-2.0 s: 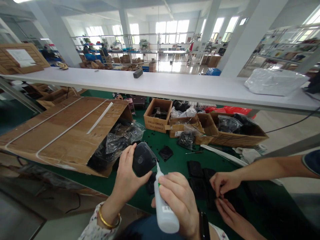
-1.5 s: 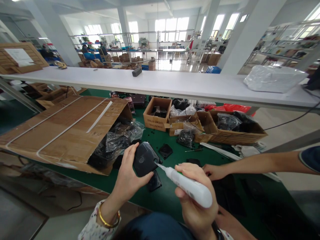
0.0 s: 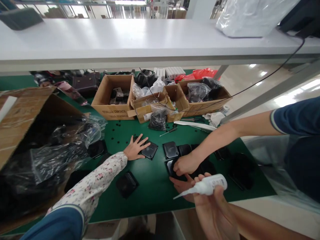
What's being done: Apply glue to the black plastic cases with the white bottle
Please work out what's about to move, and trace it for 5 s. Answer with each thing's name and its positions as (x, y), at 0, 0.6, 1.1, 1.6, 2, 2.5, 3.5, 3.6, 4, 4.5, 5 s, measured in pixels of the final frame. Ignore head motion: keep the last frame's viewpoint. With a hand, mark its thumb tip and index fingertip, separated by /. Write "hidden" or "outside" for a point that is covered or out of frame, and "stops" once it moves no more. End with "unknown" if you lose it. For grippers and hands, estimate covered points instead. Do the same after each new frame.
white glue bottle: (207, 185) (190, 177) (168, 178) (166, 182) (167, 182) (168, 199) hidden hidden hidden hidden (215, 200)
black plastic case: (127, 184) (129, 182) (116, 175) (110, 183) (109, 185) (108, 187) (106, 193) (105, 194) (106, 188) (110, 182) (151, 189)
black plastic case: (137, 144) (138, 150) stops
left hand: (144, 157)/(152, 144) (131, 191)/(121, 173) (118, 188)/(101, 161) (112, 195)/(89, 171) (113, 198)/(87, 174) (112, 200)/(84, 177) (108, 209)/(71, 193) (108, 209)/(70, 194) (109, 204)/(78, 176) (112, 201)/(87, 168) (150, 208)/(151, 177)
right hand: (219, 184)/(209, 175) (196, 173)/(192, 168) (172, 173)/(173, 167) (169, 179)/(169, 169) (170, 183)/(169, 168) (159, 207)/(165, 182) unknown

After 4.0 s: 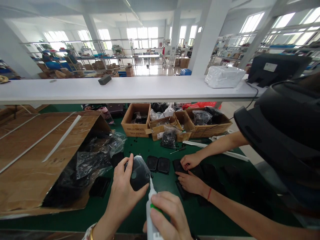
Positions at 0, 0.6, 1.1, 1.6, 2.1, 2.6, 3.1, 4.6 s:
white glue bottle: (154, 215) (175, 199) (214, 189) (194, 176) (179, 172) (184, 169) (182, 170) (162, 182)
black plastic case: (139, 173) (141, 170) (163, 199) (166, 183) stops
black plastic case: (100, 187) (100, 187) (100, 187) (111, 182) (128, 174) (137, 161) (133, 166) (129, 171)
left hand: (144, 178)/(134, 154) (146, 178)/(135, 153) (164, 215)/(165, 186) (104, 188)/(111, 171) (123, 181)/(123, 158) (138, 170)/(131, 145) (137, 173)/(129, 149) (134, 178)/(124, 154)
right hand: (157, 210)/(152, 212) (167, 203)/(173, 190) (207, 181)/(209, 180) (177, 155)/(180, 161) (184, 168)/(181, 167) (191, 167)/(188, 164) (183, 167)/(184, 162) (149, 188)/(156, 171)

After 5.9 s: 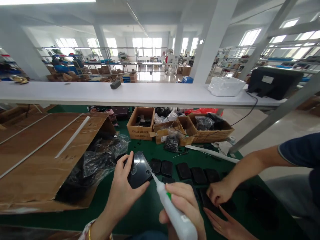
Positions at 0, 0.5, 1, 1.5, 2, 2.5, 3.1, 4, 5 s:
white glue bottle: (175, 212) (191, 197) (203, 179) (214, 187) (198, 174) (193, 172) (195, 173) (187, 168) (148, 209)
black plastic case: (138, 169) (141, 174) (144, 173) (157, 188) stops
black plastic case: hidden hidden hidden (128, 173) (140, 169) (156, 167) (157, 170) (151, 168) (141, 169)
left hand: (143, 179)/(132, 152) (147, 182)/(138, 154) (145, 185)/(142, 158) (142, 193)/(149, 175) (139, 178)/(141, 159) (157, 174)/(156, 153) (158, 177)/(155, 155) (153, 175)/(149, 152) (144, 176)/(135, 154)
right hand: (162, 208)/(173, 199) (183, 201)/(188, 186) (199, 178)/(202, 171) (215, 182)/(213, 179) (202, 170)/(201, 170) (196, 169)/(195, 169) (197, 169)/(196, 169) (179, 170)/(184, 162) (151, 200)/(144, 195)

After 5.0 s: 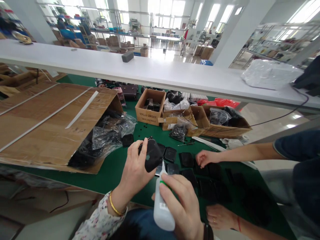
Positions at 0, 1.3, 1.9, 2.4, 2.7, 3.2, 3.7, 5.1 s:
white glue bottle: (163, 201) (218, 166) (216, 177) (195, 164) (196, 169) (181, 158) (183, 157) (181, 168)
black plastic case: (151, 155) (137, 160) (149, 151) stops
black plastic case: (127, 140) (127, 140) (129, 139) (133, 145) (136, 144) (143, 153) stops
left hand: (154, 161)/(148, 139) (136, 167)/(138, 149) (132, 143)/(132, 134) (133, 151)/(134, 140) (136, 150)/(137, 136) (145, 161)/(141, 137) (145, 162)/(140, 138) (146, 160)/(137, 137)
right hand: (164, 191)/(160, 187) (218, 164)/(217, 160) (221, 173)/(216, 171) (200, 159)/(197, 159) (200, 164)/(198, 164) (185, 155)/(182, 153) (185, 154)/(183, 151) (168, 169)/(172, 159)

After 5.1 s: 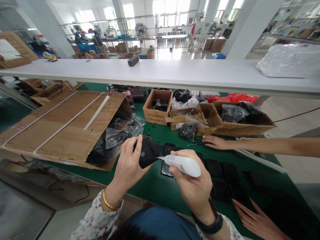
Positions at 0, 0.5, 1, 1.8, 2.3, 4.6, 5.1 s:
white glue bottle: (182, 165) (164, 191) (168, 203) (194, 164) (180, 159) (164, 132) (164, 132)
black plastic case: (146, 151) (144, 152) (142, 155) (144, 159) (151, 171) (156, 165) (156, 165)
left hand: (151, 158)/(142, 136) (150, 158)/(139, 136) (149, 163)/(134, 138) (149, 166)/(136, 141) (148, 180)/(152, 163) unknown
right hand: (170, 166)/(174, 156) (160, 186)/(158, 177) (160, 193)/(163, 193) (191, 164)/(194, 155) (182, 157)/(181, 155) unknown

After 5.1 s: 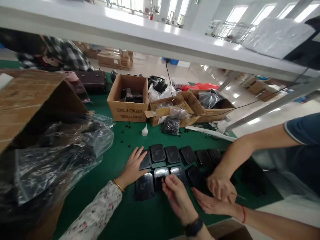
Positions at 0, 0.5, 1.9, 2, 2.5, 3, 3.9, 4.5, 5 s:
left hand: (146, 168)/(147, 152) (145, 167)/(144, 152) (144, 167)/(145, 152) (144, 168)/(145, 152) (147, 168)/(144, 157) (143, 200)/(146, 184) (145, 198)/(149, 189) stops
right hand: (166, 177)/(166, 182) (148, 165)/(146, 167) (147, 166)/(148, 169) (148, 166)/(149, 169) (129, 148)/(129, 144) (152, 176)/(151, 176) (154, 197)/(151, 199) (153, 192)/(151, 193) (156, 196)/(151, 199)

